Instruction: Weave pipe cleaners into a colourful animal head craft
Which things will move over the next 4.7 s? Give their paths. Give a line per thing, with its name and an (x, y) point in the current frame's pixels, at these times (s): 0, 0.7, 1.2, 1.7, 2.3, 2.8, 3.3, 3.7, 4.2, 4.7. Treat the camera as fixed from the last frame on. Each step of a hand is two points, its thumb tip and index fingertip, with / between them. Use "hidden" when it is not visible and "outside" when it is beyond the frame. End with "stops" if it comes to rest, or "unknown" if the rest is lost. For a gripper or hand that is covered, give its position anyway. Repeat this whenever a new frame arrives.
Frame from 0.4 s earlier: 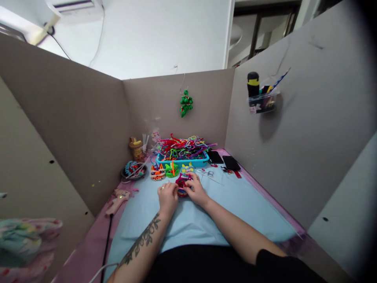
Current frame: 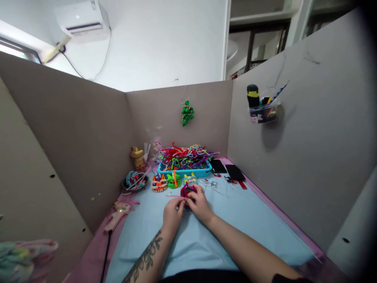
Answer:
right hand: (188, 197)/(187, 198) (186, 201)/(186, 202) (189, 198)/(186, 200) (191, 197)/(188, 198) (188, 196)/(187, 197) (187, 205)/(186, 206) (189, 200)/(185, 199) (187, 202)/(184, 200) (190, 198)/(186, 200) (187, 200)/(187, 201)

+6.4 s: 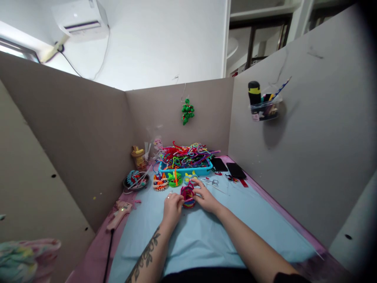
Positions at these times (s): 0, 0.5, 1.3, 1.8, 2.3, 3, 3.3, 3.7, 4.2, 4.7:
multicoloured woven pipe cleaner craft: (188, 197) (177, 188) (176, 187) (172, 185) (175, 190) (186, 196) (188, 197) (190, 200) (191, 200) (187, 195)
left hand: (183, 200)/(185, 201) (172, 190)/(173, 190) (169, 191)/(170, 190) (166, 190)/(166, 188) (174, 193)/(175, 191) (182, 199)/(182, 198) (186, 204)/(186, 204) (186, 206)/(190, 206) (186, 206)/(188, 206) (182, 198)/(185, 199)
right hand: (193, 196)/(192, 198) (194, 194)/(191, 185) (192, 197)/(190, 191) (191, 190)/(190, 189) (192, 194)/(192, 201) (197, 200)/(188, 189) (196, 204)/(188, 203) (198, 207)/(185, 195) (198, 208)/(186, 196) (191, 203)/(186, 195)

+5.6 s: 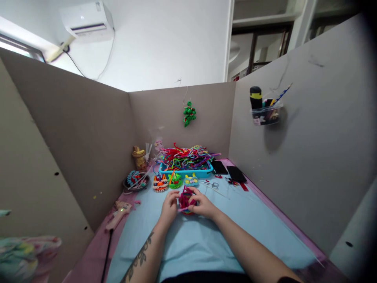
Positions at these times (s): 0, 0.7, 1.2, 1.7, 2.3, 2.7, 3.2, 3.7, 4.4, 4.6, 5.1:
left hand: (176, 201)/(182, 198) (180, 200)/(181, 196) (185, 203)/(187, 203) (182, 202)/(185, 202) (182, 200)/(178, 205) (183, 199)/(182, 201) (184, 204)/(188, 200) (187, 205)/(189, 207) (187, 202)/(186, 206) (186, 202)/(186, 205) (185, 199)/(186, 201)
right hand: (189, 208)/(189, 207) (189, 203)/(191, 203) (189, 200)/(188, 201) (187, 202)/(187, 203) (188, 201)/(187, 201) (187, 202)/(185, 202) (189, 201)/(186, 201) (191, 200)/(189, 201) (192, 197)/(191, 197) (193, 198)/(188, 198) (188, 203)/(185, 204)

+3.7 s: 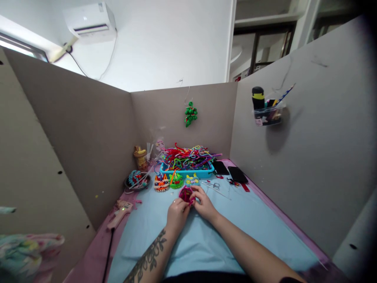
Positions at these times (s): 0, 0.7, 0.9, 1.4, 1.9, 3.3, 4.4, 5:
left hand: (188, 205)/(190, 207) (188, 202)/(187, 206) (187, 202)/(187, 205) (186, 199)/(187, 201) (187, 198)/(186, 200) (182, 203)/(186, 200) (187, 204)/(186, 205) (187, 204)/(187, 207)

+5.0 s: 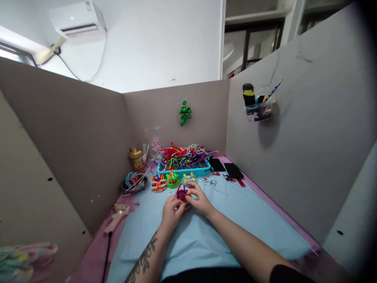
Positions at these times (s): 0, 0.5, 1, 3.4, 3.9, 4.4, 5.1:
left hand: (184, 203)/(185, 207) (186, 204)/(187, 207) (180, 202)/(185, 196) unknown
right hand: (187, 197)/(187, 199) (186, 199)/(184, 199) (186, 198)/(186, 201) (182, 154)/(181, 155) (171, 155)/(167, 155) (163, 153)/(160, 154) (171, 157)/(169, 158)

